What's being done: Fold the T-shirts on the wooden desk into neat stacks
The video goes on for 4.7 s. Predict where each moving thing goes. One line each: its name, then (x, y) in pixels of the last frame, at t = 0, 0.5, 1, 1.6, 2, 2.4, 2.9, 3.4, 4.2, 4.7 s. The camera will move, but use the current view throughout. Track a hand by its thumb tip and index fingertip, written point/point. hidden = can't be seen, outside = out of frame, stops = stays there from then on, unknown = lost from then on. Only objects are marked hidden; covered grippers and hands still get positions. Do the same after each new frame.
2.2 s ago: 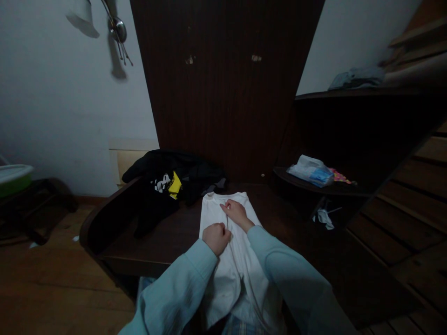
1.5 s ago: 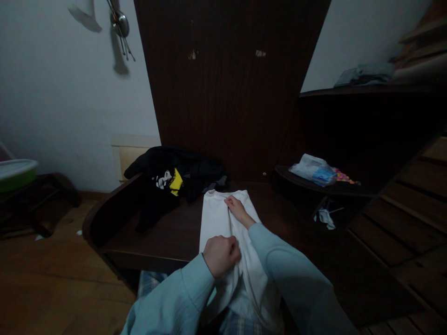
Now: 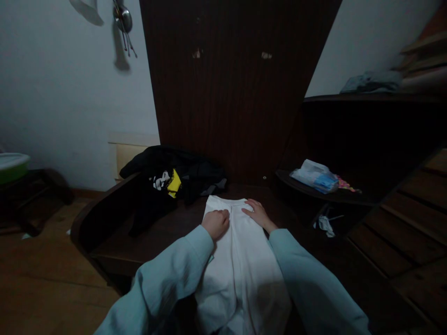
white T-shirt: (240, 259) (240, 263) (240, 264) (239, 263) (238, 267) (237, 264) (238, 268) (234, 268) (233, 266) (236, 273)
left hand: (228, 221)/(227, 220) (226, 212)/(226, 205) (230, 217)/(235, 217) (229, 217)/(234, 216) (229, 217)/(234, 216) (228, 217)/(234, 216) (232, 225)/(233, 214) (209, 207)/(210, 200) (212, 211)/(207, 197) (213, 249)/(220, 242)
right hand: (244, 209)/(244, 204) (249, 206)/(248, 205) (241, 209)/(236, 204) (236, 197)/(236, 192) (240, 195)/(243, 188) (239, 197)/(242, 189) (239, 227)/(238, 215) (226, 224)/(234, 224) (228, 225)/(232, 224) (233, 241)/(234, 240)

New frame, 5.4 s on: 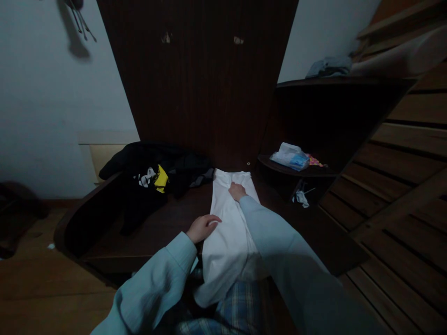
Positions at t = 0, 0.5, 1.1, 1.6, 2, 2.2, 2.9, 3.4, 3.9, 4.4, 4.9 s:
white T-shirt: (232, 234) (235, 229) (238, 230) (238, 225) (238, 223) (238, 224) (234, 223) (238, 225) stops
left hand: (216, 223)/(221, 222) (213, 212)/(218, 208) (221, 201)/(216, 197) (211, 200)/(213, 191) (211, 203)/(214, 197) (215, 212)/(217, 201) (213, 209)/(216, 202) (212, 211)/(215, 200) (213, 220)/(216, 209) (210, 224)/(214, 225) (211, 224)/(214, 224)
right hand: (233, 190)/(232, 189) (242, 198)/(241, 199) (237, 205)/(239, 195) (238, 191)/(237, 184) (234, 215)/(242, 218) (237, 216)/(243, 218) (234, 208)/(239, 210) (238, 256)/(237, 243) (242, 258)/(241, 243) (237, 258)/(233, 247) (206, 274)/(203, 273)

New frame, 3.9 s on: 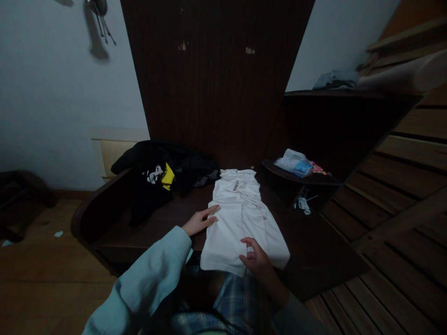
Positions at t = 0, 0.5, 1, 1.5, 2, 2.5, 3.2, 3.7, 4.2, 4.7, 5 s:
left hand: (215, 219)/(219, 209) (213, 224)/(216, 225) (213, 223)/(217, 224) (213, 223)/(217, 222) (206, 225)/(212, 227) (233, 218)/(234, 207) (229, 207)/(230, 199) (248, 231)/(250, 220) (241, 206)/(241, 200) (242, 222)/(244, 212) (241, 223)/(241, 212)
right hand: (242, 258)/(242, 243) (238, 257)/(234, 246) (207, 270)/(204, 269) (237, 249)/(237, 248) (252, 247)/(251, 247) (260, 213)/(262, 210) (270, 214)/(277, 218) (302, 229)/(304, 234) (265, 265)/(258, 255) (245, 200)/(244, 196) (261, 208)/(260, 210)

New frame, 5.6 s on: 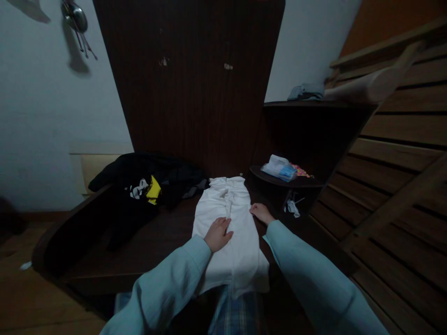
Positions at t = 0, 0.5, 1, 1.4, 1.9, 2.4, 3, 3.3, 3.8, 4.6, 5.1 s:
left hand: (231, 233)/(232, 221) (229, 231)/(231, 219) (230, 231)/(231, 219) (230, 231)/(231, 219) (230, 231)/(231, 220) (230, 231)/(231, 219) (229, 227)/(227, 214) (228, 227)/(227, 214) (230, 233)/(231, 219) (220, 234)/(224, 221) (212, 238)/(213, 237)
right hand: (251, 211)/(251, 213) (261, 231)/(263, 235) (269, 254)/(268, 258) (264, 257)/(262, 258) (261, 252)/(259, 257) (268, 251)/(271, 256) (263, 256)/(267, 260) (273, 258)/(269, 258) (266, 283)/(262, 272) (248, 215)/(247, 215) (236, 224)/(236, 218)

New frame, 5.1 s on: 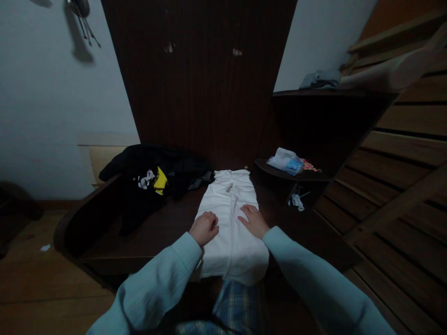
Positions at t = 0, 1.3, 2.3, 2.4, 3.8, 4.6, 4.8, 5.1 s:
left hand: (217, 228)/(218, 227) (195, 228)/(192, 232) (193, 235)/(191, 232) (194, 239)/(192, 235) (227, 259)/(222, 256) (238, 274)/(231, 272) (237, 276)/(235, 284) (229, 276)/(230, 284)
right hand: (240, 216)/(241, 210) (239, 213)/(238, 207) (241, 217)/(239, 208) (241, 217)/(239, 208) (229, 192)/(229, 192) (236, 198)/(228, 198) (236, 196)/(230, 196) (237, 189)/(233, 189)

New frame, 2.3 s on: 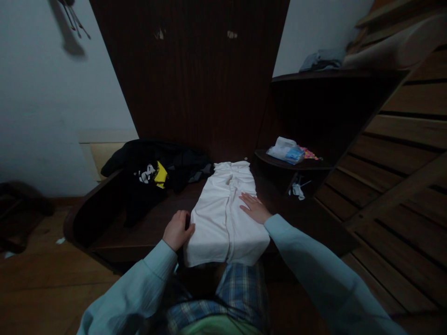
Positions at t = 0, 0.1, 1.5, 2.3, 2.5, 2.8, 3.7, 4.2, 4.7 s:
left hand: (194, 224)/(192, 222) (195, 228)/(193, 224) (227, 245)/(222, 242) (238, 258)/(232, 257) (237, 260)/(235, 267) (229, 261)/(230, 267) (225, 262)/(221, 264) (231, 268)/(228, 275) (229, 226)/(227, 226)
right hand: (240, 207)/(239, 198) (240, 207)/(239, 198) (229, 183)/(228, 183) (236, 189)/(228, 188) (235, 186)/(230, 186) (236, 180)/(233, 179) (238, 182)/(235, 180) (232, 181)/(230, 182) (229, 181)/(229, 180)

